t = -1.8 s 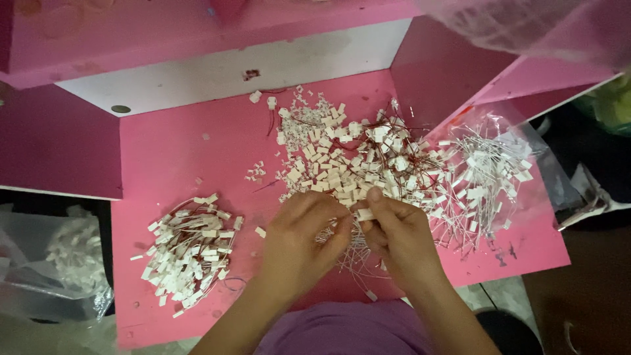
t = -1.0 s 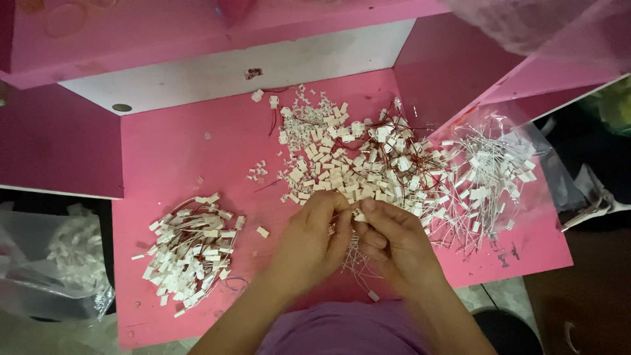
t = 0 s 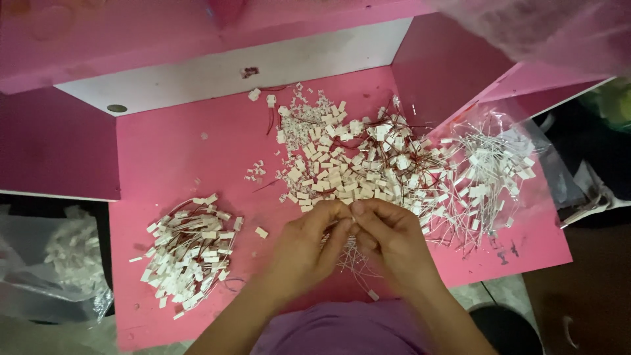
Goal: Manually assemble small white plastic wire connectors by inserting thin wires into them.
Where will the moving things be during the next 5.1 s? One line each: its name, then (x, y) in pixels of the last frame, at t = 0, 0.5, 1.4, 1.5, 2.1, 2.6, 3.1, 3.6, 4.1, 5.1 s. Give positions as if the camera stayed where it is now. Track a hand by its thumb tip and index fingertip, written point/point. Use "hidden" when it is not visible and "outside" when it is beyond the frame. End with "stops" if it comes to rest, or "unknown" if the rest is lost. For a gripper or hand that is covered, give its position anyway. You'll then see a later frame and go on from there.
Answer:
red wire harness with white connectors: (352, 219) (351, 221) (347, 224) (343, 225) (344, 224) (350, 228) (342, 217) (346, 217) (344, 219) (382, 219)
left hand: (348, 224)/(346, 215) (346, 227)/(344, 221) (248, 179)/(245, 174) (257, 179)/(254, 178) (332, 214)/(333, 205) (341, 226)/(346, 209) (333, 220)/(340, 202) (339, 224)/(343, 206) (341, 230)/(344, 210) (298, 197)/(297, 196)
right hand: (362, 209)/(351, 215) (358, 210)/(348, 216) (352, 214)/(344, 222) (346, 214)/(339, 220) (348, 214)/(343, 220) (356, 217)/(349, 220) (355, 207)/(347, 202) (359, 209)/(354, 211) (356, 212)/(353, 212) (380, 208)/(376, 215)

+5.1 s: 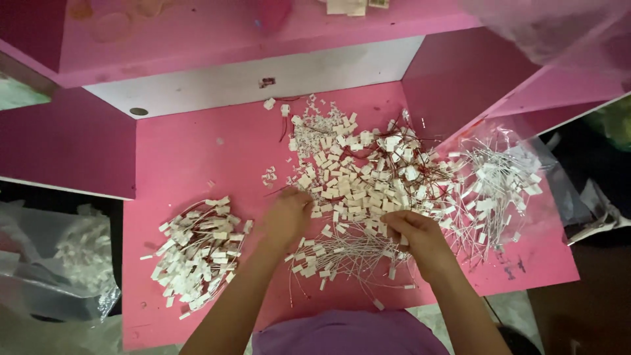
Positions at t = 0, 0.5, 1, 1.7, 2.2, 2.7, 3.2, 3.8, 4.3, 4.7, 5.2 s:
red wire harness with white connectors: (392, 229) (388, 231) (391, 207) (370, 230) (359, 225) (368, 230) (373, 249) (386, 219) (350, 229) (355, 232) (362, 232)
cream plastic connector housing: hidden (330, 178) (330, 187) (351, 202) hidden hidden hidden hidden (380, 218) (387, 227) (387, 227)
left hand: (310, 203)/(309, 202) (331, 198)/(332, 196) (341, 192)/(337, 190) (371, 206)/(373, 210) (368, 199)/(372, 196) (377, 217)/(382, 209) (377, 224)/(383, 219) (381, 228)/(386, 220) (365, 233)/(367, 232) (357, 238)/(355, 239) (362, 241)/(356, 240)
right hand: (390, 218)/(386, 225) (389, 226)/(384, 232) (375, 205)/(382, 175) (375, 219)/(355, 226) (368, 230)/(353, 234) (400, 209)/(394, 204) (394, 210)/(391, 212) (397, 207)/(392, 207) (397, 224)/(381, 199) (404, 224)/(383, 221) (399, 223)/(382, 219)

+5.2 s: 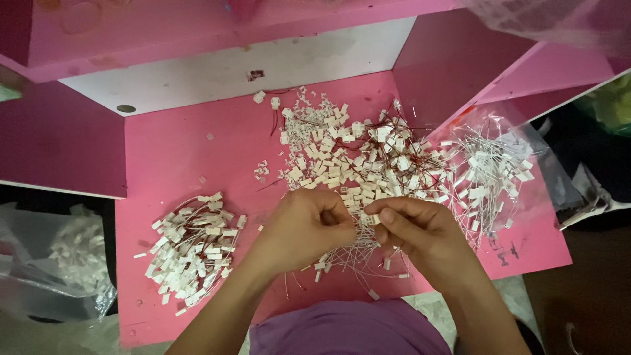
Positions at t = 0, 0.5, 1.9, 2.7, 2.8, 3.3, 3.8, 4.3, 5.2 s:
red wire harness with white connectors: (350, 225) (356, 222) (346, 230) (312, 214) (313, 213) (334, 208) (342, 205) (345, 209) (358, 260)
cream plastic connector housing: (376, 219) (366, 221) (365, 222) (351, 215) (349, 214) (340, 209) (347, 203) (348, 208) (363, 237)
left hand: (350, 234)/(345, 232) (355, 232)/(346, 231) (261, 176)/(254, 168) (315, 202)/(319, 203) (317, 199)/(323, 197) (330, 203)/(335, 188) (338, 214)/(341, 194) (342, 220)/(338, 209) (319, 232)/(317, 224)
right hand: (387, 214)/(371, 211) (375, 217)/(364, 214) (371, 213)/(360, 217) (318, 201)/(315, 202) (323, 197)/(319, 196) (342, 194)/(336, 202) (359, 193)/(353, 190) (358, 196)/(359, 201) (358, 222)/(362, 234)

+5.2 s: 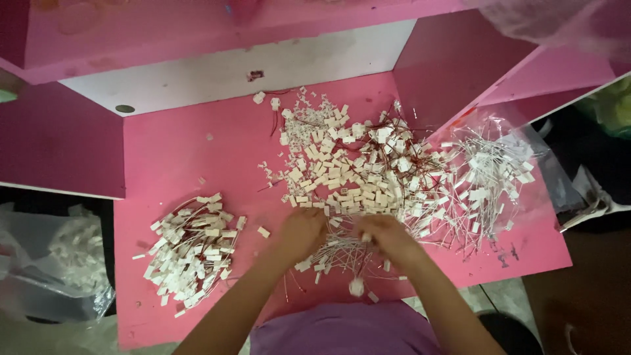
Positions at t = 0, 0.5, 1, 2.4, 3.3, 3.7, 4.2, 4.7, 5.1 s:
red wire harness with white connectors: (361, 261) (357, 273) (353, 248) (378, 233) (374, 244) (371, 222) (370, 223) (363, 225) (364, 222)
white wire with white connector: hidden (324, 225) (319, 216) (381, 181) (377, 208) (373, 212) (373, 212) (364, 214) (367, 213)
left hand: (322, 233)/(320, 225) (319, 223)/(316, 222) (323, 210)/(330, 207) (355, 202)/(355, 204) (363, 229)/(368, 230) (356, 231)/(355, 234) (357, 231)/(348, 236) (354, 224)/(347, 228) (353, 225)/(352, 229)
right hand: (361, 223)/(365, 235) (350, 243)/(348, 245) (350, 230)/(343, 224) (397, 188)/(383, 184) (381, 198)/(380, 197) (390, 194)/(385, 202) (382, 199)/(377, 203) (375, 209)/(360, 195) (375, 208)/(362, 198)

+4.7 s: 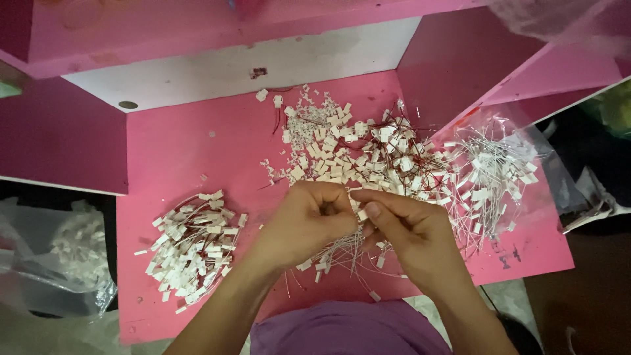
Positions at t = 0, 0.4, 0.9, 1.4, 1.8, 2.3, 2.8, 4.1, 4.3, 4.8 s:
left hand: (352, 223)/(345, 228) (351, 224)/(350, 229) (349, 220)/(341, 225) (351, 218)/(343, 223) (343, 215)/(340, 219) (349, 213)/(348, 216) (347, 224)/(350, 224) (350, 212)/(345, 213) (350, 220)/(347, 206) (351, 220)/(347, 207)
right hand: (373, 209)/(358, 195) (373, 208)/(360, 198) (366, 207)/(355, 201) (363, 207)/(353, 203) (365, 207)/(353, 203) (376, 202)/(360, 203) (368, 208)/(355, 216) (369, 206)/(357, 211) (378, 198)/(365, 201) (376, 198)/(362, 204)

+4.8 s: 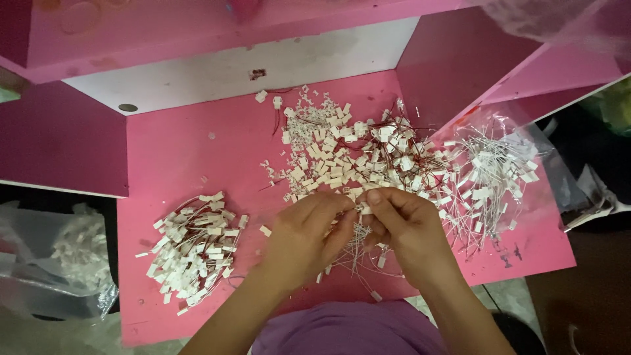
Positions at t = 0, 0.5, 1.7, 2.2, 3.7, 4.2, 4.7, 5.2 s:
red wire harness with white connectors: (362, 210) (361, 215) (342, 213) (354, 215) (219, 206) hidden hidden hidden
white wire with white connector: (365, 209) (363, 214) (343, 215) (357, 216) (219, 206) hidden hidden hidden
left hand: (351, 218)/(347, 205) (354, 222)/(350, 207) (337, 202)/(342, 191) (345, 207)/(351, 194) (230, 200)/(222, 195) (367, 154)/(358, 134) (401, 114)/(402, 90) (330, 166)/(321, 148)
right hand: (376, 196)/(362, 202) (367, 200)/(357, 208) (345, 205)/(340, 213) (360, 203)/(354, 210) (323, 184)/(327, 153) (331, 187)/(337, 170) (334, 181)/(340, 171) (325, 194)/(327, 170)

